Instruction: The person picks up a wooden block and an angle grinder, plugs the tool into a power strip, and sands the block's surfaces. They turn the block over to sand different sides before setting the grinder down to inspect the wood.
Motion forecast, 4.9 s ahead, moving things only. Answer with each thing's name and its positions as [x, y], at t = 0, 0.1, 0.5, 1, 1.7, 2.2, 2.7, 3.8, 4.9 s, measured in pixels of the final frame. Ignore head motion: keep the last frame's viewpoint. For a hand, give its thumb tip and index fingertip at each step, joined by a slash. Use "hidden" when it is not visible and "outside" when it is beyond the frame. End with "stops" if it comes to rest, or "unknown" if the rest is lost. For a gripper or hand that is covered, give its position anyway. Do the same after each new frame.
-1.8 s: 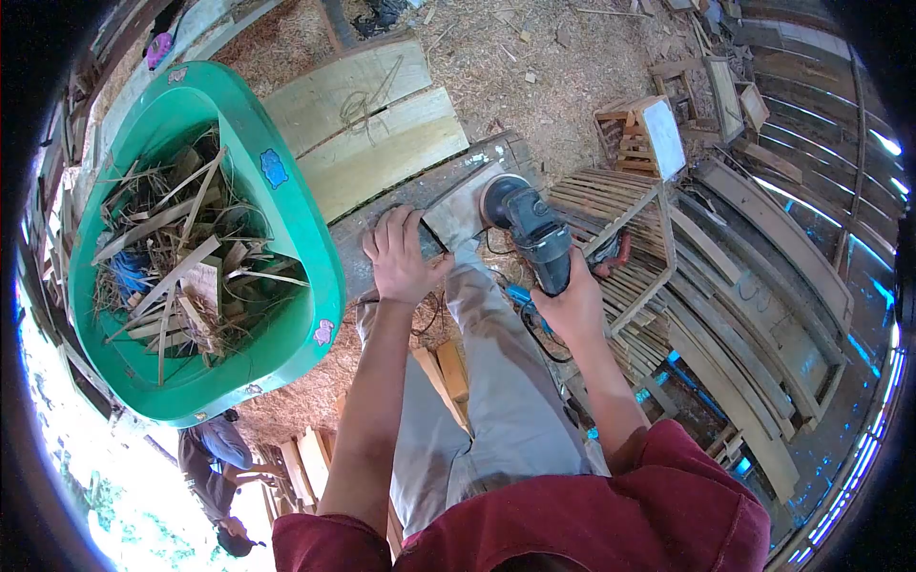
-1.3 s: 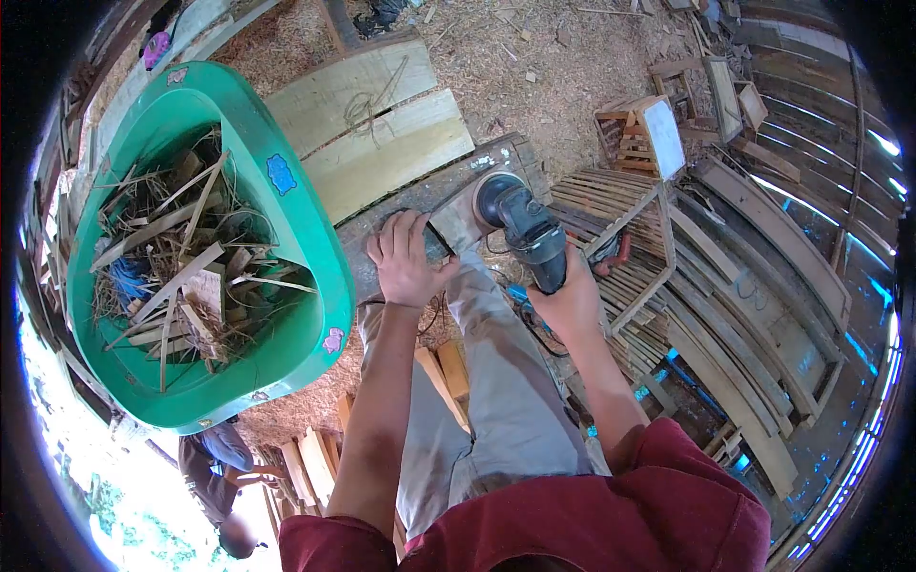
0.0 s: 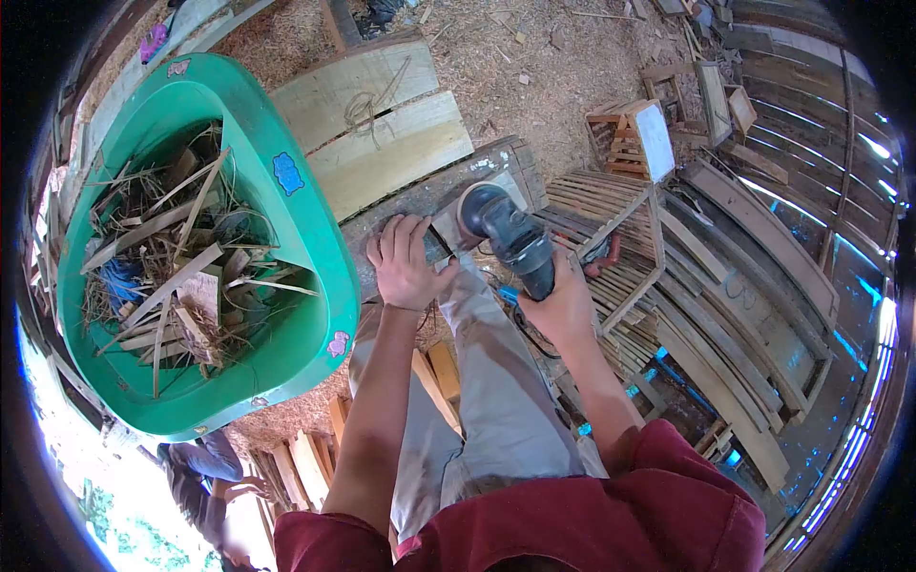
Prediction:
dark gray angle grinder: [517, 239] [518, 239] [527, 231] [539, 230] [520, 265] [527, 261] [529, 252] [512, 258] [598, 250]
pale wooden block: [469, 214] [470, 213] [469, 216] [471, 215] [476, 213] [475, 212] [474, 214] [477, 209] [502, 200]
left hand: [452, 263]/[428, 221] [451, 263]/[428, 221] [454, 262]/[426, 220] [456, 259]/[428, 220] [454, 262]/[428, 219] [453, 260]/[428, 219] [456, 261]/[429, 219] [453, 260]/[431, 220] [499, 235]/[489, 195]
right hand: [523, 290]/[549, 249] [522, 293]/[546, 253] [533, 287]/[556, 242] [534, 282]/[559, 250] [524, 312]/[548, 277] [533, 307]/[557, 273] [531, 303]/[554, 269] [525, 300]/[544, 269] [585, 286]/[599, 269]

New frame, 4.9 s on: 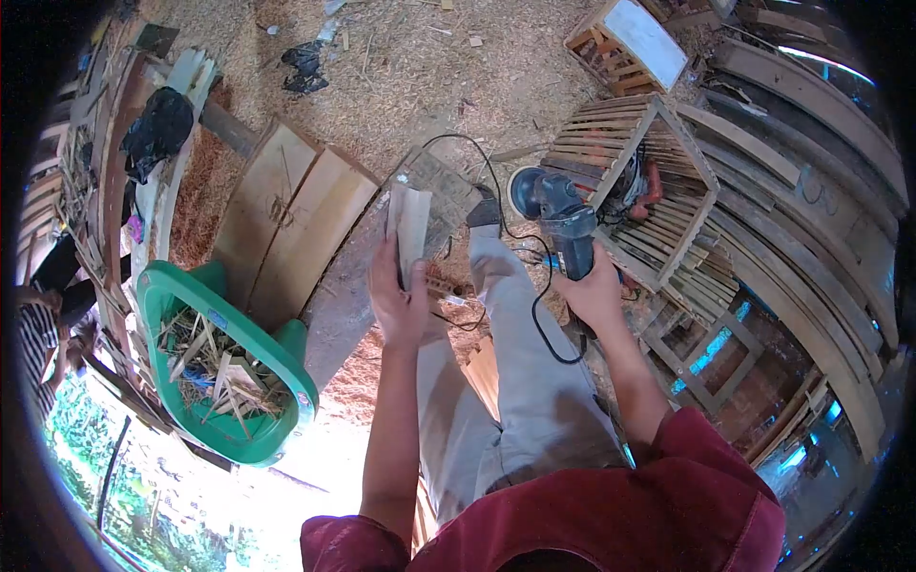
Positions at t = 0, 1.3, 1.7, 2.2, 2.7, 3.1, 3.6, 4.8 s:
dark gray angle grinder: [567, 223] [552, 233] [545, 234] [504, 225] [486, 224] [490, 221] [479, 220] [475, 221]
pale wooden block: [408, 229] [412, 204] [420, 202] [421, 199] [422, 201] [423, 201] [421, 202] hidden
left hand: [418, 264]/[390, 233] [414, 250]/[372, 213] [420, 246]/[372, 205] [423, 244]/[382, 203] stops
right hand: [557, 274]/[577, 244] [521, 307]/[535, 281] [507, 309]/[522, 293] [489, 298]/[507, 277] [487, 292]/[499, 261] [492, 287]/[505, 267] [483, 287]/[494, 269] [486, 285]/[496, 262]

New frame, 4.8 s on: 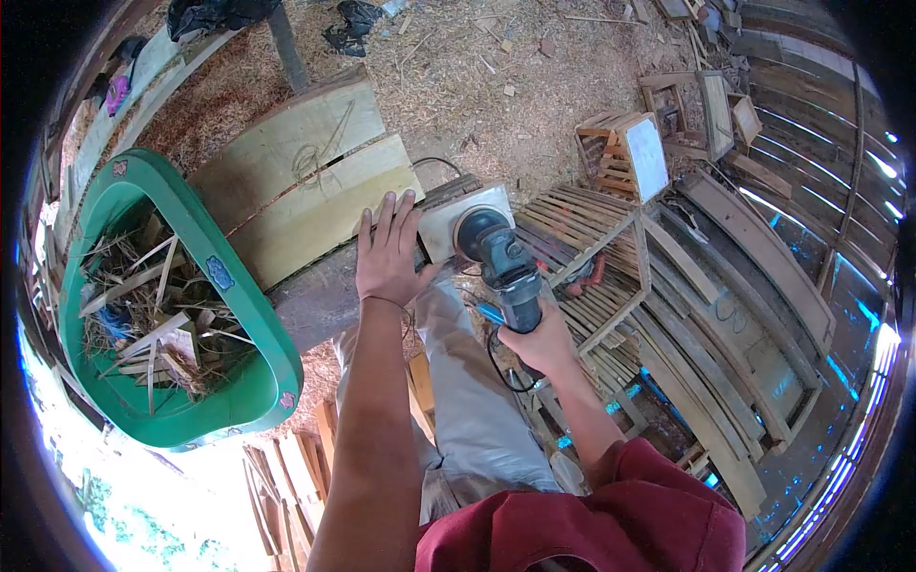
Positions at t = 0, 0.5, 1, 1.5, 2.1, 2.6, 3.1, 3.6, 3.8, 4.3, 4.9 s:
dark gray angle grinder: [510, 269] [531, 244] [533, 243] [538, 238] [547, 233] [569, 269] [532, 248] [523, 273] [526, 271] [522, 269] [595, 274]
right hand: [503, 326]/[515, 308] [512, 303]/[524, 290] [516, 304]/[529, 286] [520, 300]/[532, 283] [527, 289]/[536, 278] [543, 323]/[555, 310] [516, 307]/[529, 284] [513, 329]/[523, 306] [514, 328]/[524, 306] [515, 329]/[529, 308] [560, 322]/[569, 313]

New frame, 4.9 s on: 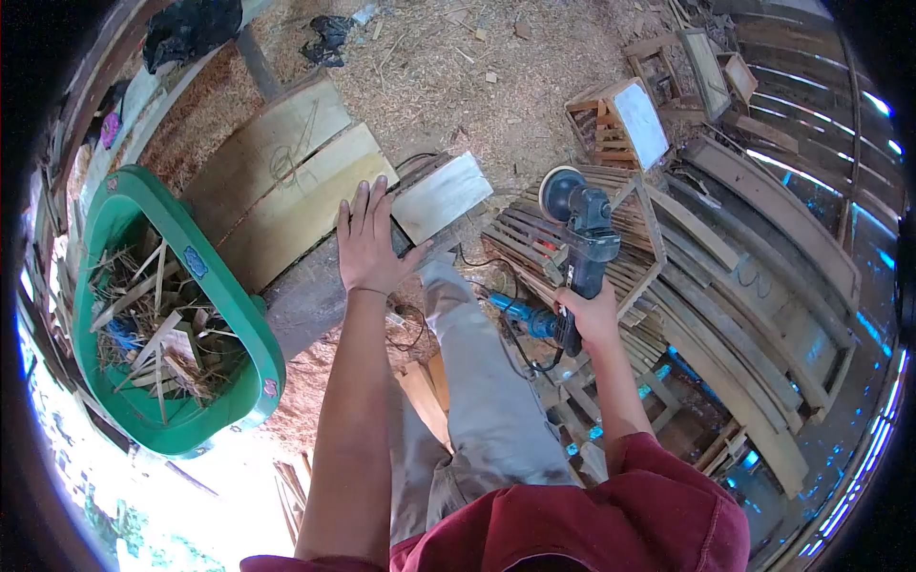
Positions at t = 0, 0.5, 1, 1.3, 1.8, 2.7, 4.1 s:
dark gray angle grinder: [588, 236] [567, 268] [532, 259] [503, 245] [495, 241] [491, 223] [480, 221]
pale wooden block: [438, 197] [439, 207] [431, 206] [427, 206] [425, 207] stops
left hand: [419, 243]/[388, 194] [439, 256]/[406, 191] [420, 248]/[387, 203] [417, 248]/[386, 203] stops
right hand: [556, 292]/[566, 281] [541, 324]/[550, 314] [523, 319]/[534, 299] [504, 304]/[516, 281] [493, 302]/[507, 281] [488, 287]/[502, 265] [480, 285]/[498, 262]

